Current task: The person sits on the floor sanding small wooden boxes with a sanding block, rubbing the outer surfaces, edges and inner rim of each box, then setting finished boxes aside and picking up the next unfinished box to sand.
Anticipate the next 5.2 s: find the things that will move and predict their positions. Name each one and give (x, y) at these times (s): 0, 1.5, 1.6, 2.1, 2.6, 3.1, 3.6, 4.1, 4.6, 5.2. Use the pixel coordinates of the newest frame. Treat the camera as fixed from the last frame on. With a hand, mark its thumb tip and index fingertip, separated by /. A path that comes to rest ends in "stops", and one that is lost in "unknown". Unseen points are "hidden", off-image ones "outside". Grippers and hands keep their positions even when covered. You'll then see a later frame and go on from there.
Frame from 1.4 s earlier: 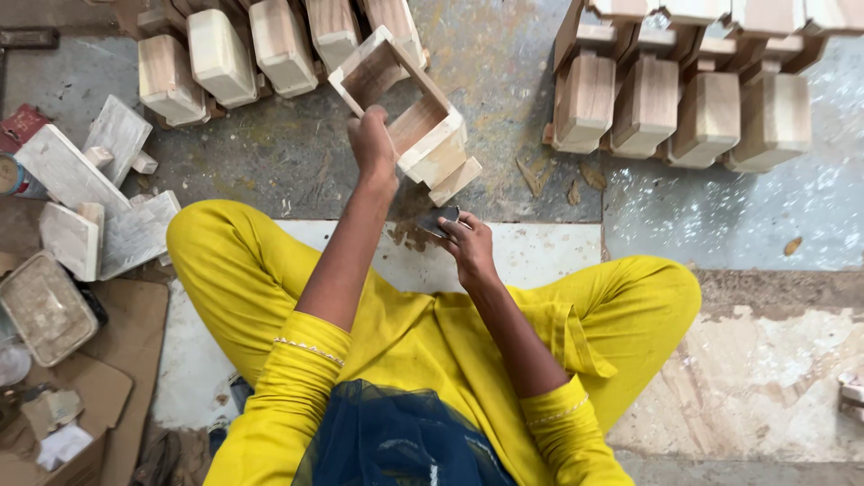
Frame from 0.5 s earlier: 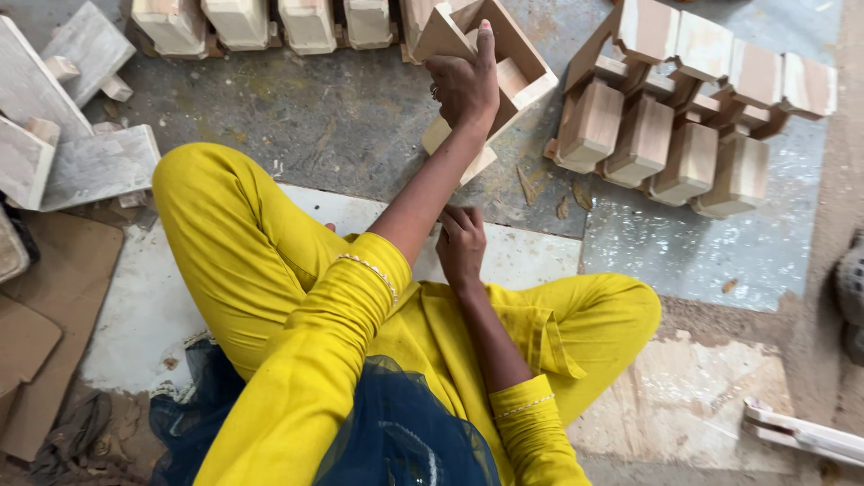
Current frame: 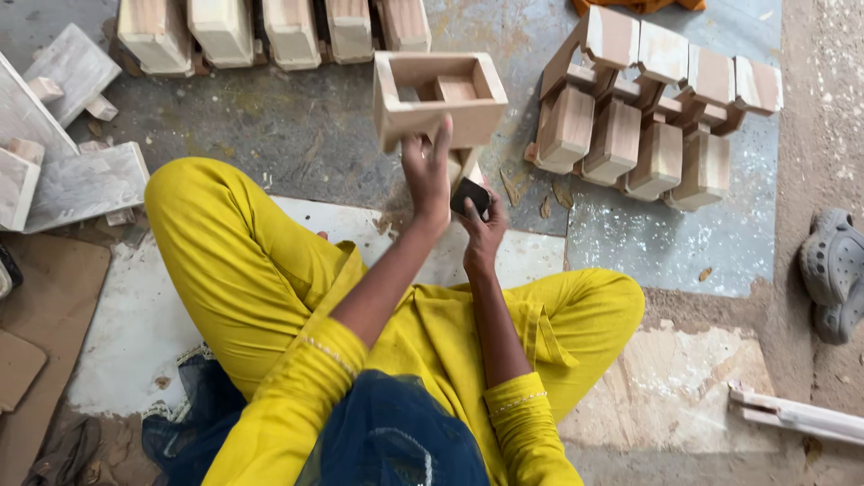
wooden truck-shaped box: (443, 115) (460, 126) (456, 126) (440, 125) (446, 127) (467, 135) (484, 142) (489, 152) (484, 154) (451, 138)
dark sandpaper piece: (470, 198) (479, 215) (477, 211) (445, 210) (445, 225) (483, 227) (496, 225) (479, 246) (475, 241) (441, 243)
left hand: (444, 115)/(431, 112) (444, 199)/(445, 127) (446, 191)/(439, 117) (428, 187)/(412, 115) (435, 190)/(421, 121) (461, 198)/(446, 131) (481, 211)/(465, 143) (474, 218)/(470, 150) (466, 220)/(465, 150) (433, 194)/(424, 128)
right hand: (470, 191)/(482, 176) (476, 209)/(489, 205) (472, 217)/(482, 192) (457, 235)/(445, 199) (467, 240)/(451, 204) (483, 227)/(479, 206) (503, 237)/(491, 216) (488, 253)/(479, 239) (484, 252)/(475, 235) (447, 235)/(441, 230)

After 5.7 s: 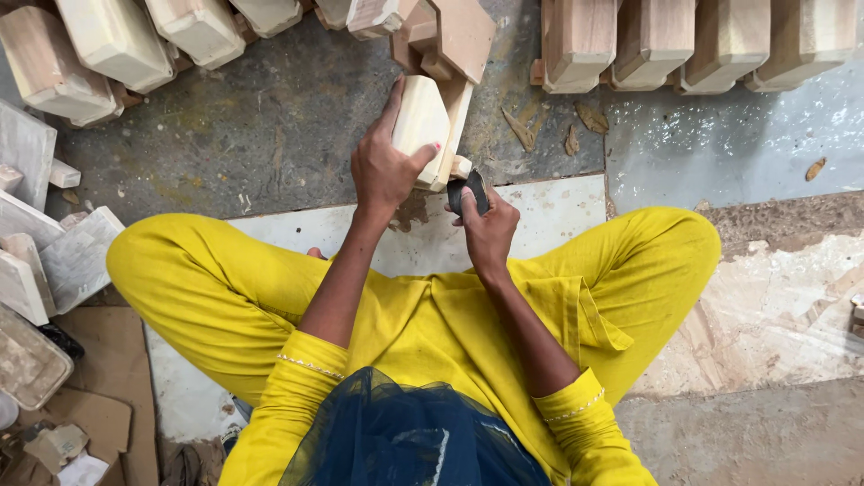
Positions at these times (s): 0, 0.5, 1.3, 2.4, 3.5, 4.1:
wooden truck-shaped box: (432, 74) (440, 66) (442, 73) (429, 79) (454, 158) (448, 140)
dark sandpaper piece: (467, 193) (478, 188) (520, 164) (503, 171) (509, 173) (448, 208)
left hand: (436, 150)/(398, 75) (448, 146)/(408, 70) (457, 195)/(472, 147) (433, 178)/(489, 149) (469, 196)/(480, 115) (450, 189)/(471, 106)
right hand: (468, 184)/(464, 178) (477, 180)/(474, 181) (511, 165)/(514, 147) (498, 172)/(499, 160) (541, 187)/(508, 157) (482, 198)/(454, 186)

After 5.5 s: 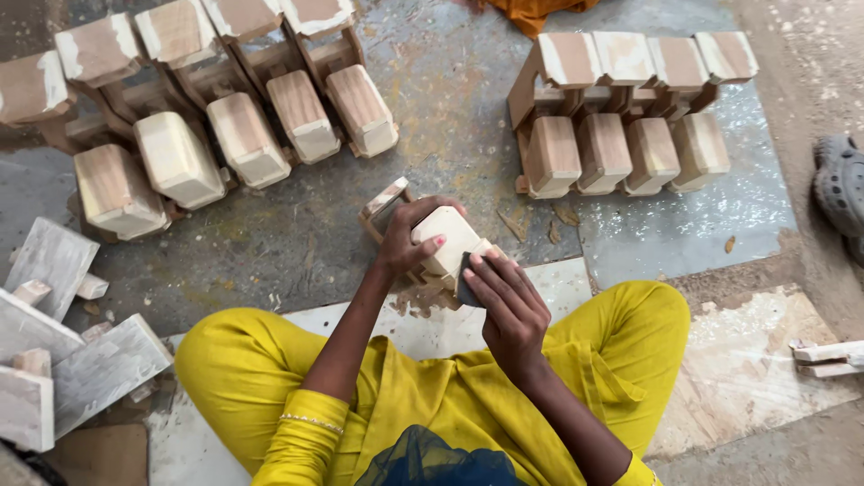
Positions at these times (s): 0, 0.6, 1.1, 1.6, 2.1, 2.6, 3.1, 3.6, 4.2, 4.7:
wooden truck-shaped box: (429, 243) (435, 249) (439, 250) (428, 239) (426, 243) (427, 243) (428, 237) (426, 240) (424, 245) (412, 240)
dark sandpaper piece: (468, 279) (461, 303) (440, 318) (446, 310) (435, 310) (460, 293) (447, 309) (490, 279) (497, 279) (449, 295)
left hand: (442, 241)/(457, 211) (447, 246)/(473, 231) (444, 245)/(467, 228) (417, 221)/(444, 207) (417, 222)/(446, 205) (417, 223)/(443, 206) (416, 217)/(441, 203) (416, 220)/(443, 204) (411, 220)/(437, 208) (388, 215)/(405, 201)
right hand: (489, 294)/(469, 276) (482, 296)/(461, 291) (462, 318)/(442, 308) (452, 310)/(441, 306) (462, 306)/(435, 302) (478, 291)/(459, 288) (444, 308)/(439, 286) (479, 293)/(473, 273) (491, 268)/(493, 249) (448, 308)/(459, 277)

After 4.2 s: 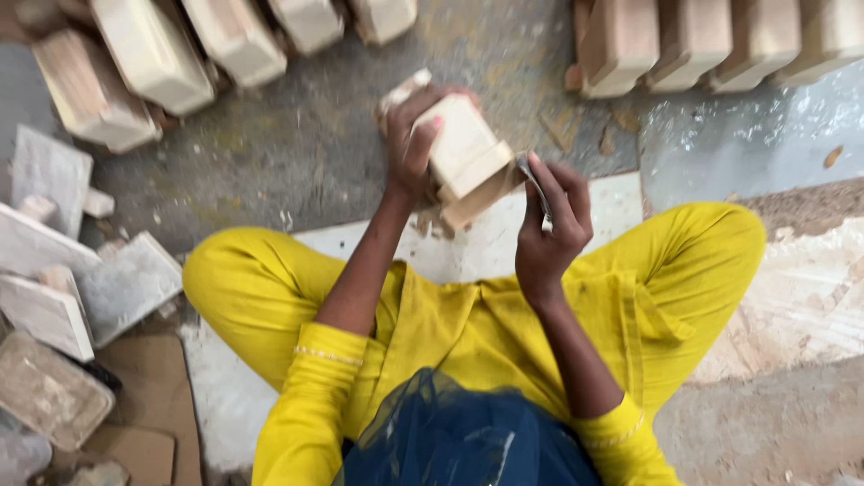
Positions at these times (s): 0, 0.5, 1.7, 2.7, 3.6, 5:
wooden truck-shaped box: (451, 151) (437, 146) (452, 169) (476, 125) stops
dark sandpaper piece: (536, 193) (479, 211) (539, 218) (490, 199) (481, 160) (495, 179)
left hand: (435, 120)/(467, 104) (408, 113)/(429, 96) (468, 175)/(490, 146) (508, 206)/(463, 101) (459, 198)/(468, 108) (442, 180)/(448, 127)
right hand: (530, 180)/(534, 157) (476, 224)/(491, 190) (528, 224)/(526, 194) (515, 185)/(484, 169) (503, 190)/(458, 166) (516, 184)/(474, 157)

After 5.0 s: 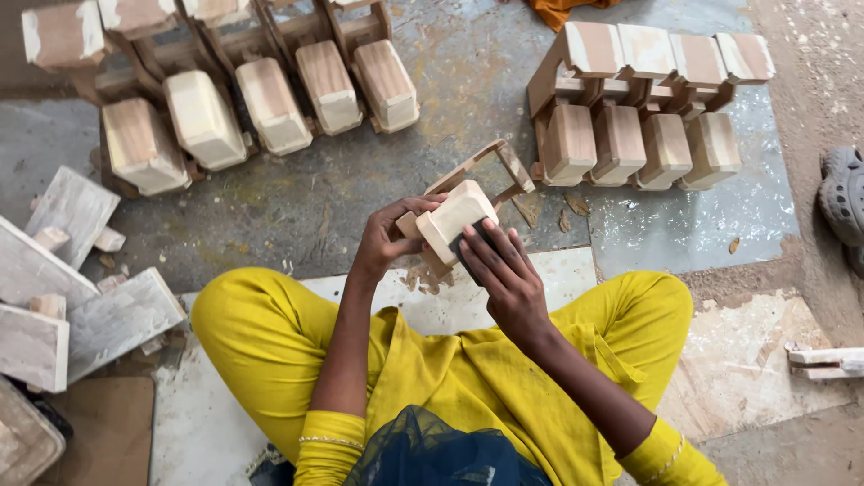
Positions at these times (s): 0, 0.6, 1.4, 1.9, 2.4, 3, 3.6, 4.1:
wooden truck-shaped box: (462, 209) (472, 211) (459, 216) (459, 198) (475, 210) (456, 207) (452, 212) (441, 226)
dark sandpaper piece: (475, 248) (479, 239) (504, 242) (479, 244) (479, 269) (463, 251) (452, 242) (449, 255)
left hand: (429, 249)/(437, 206) (442, 252)/(450, 218) (404, 234)/(415, 200) (415, 249)/(417, 194) (430, 258)/(432, 209) (439, 269)/(421, 211) (432, 273)/(413, 215) (428, 264)/(409, 217)
right hand: (492, 253)/(459, 229) (500, 259)/(468, 237) (511, 250)/(509, 230) (495, 266)/(483, 244) (500, 259)/(468, 248) (473, 270)/(453, 241) (463, 276)/(446, 251) (459, 268)/(439, 243)

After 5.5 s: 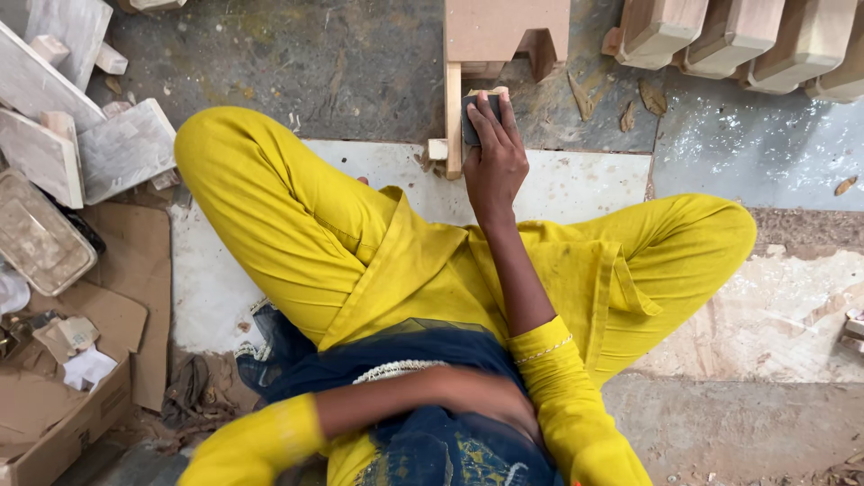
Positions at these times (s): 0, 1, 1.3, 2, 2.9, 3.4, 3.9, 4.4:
wooden truck-shaped box: (493, 70) (502, 74) (509, 89) (511, 87) (518, 87) (514, 84) (510, 87) (507, 86)
dark sandpaper piece: (481, 119) (497, 106) (495, 146) (484, 147) (486, 156) (485, 189) (492, 154) hidden
left hand: (525, 451)/(540, 452) (463, 102)/(443, 73) (478, 116)/(461, 99) (460, 92)/(463, 86) (482, 101)/(474, 74) (477, 98)/(470, 76) (472, 102)/(465, 79) (469, 108)/(459, 77)
right hand: (485, 134)/(471, 108) (504, 135)/(483, 110) (508, 182)/(483, 160) (496, 163)/(477, 128) (504, 184)/(482, 157) (498, 185)/(477, 165) (507, 165)/(491, 140) (502, 123)/(492, 115)

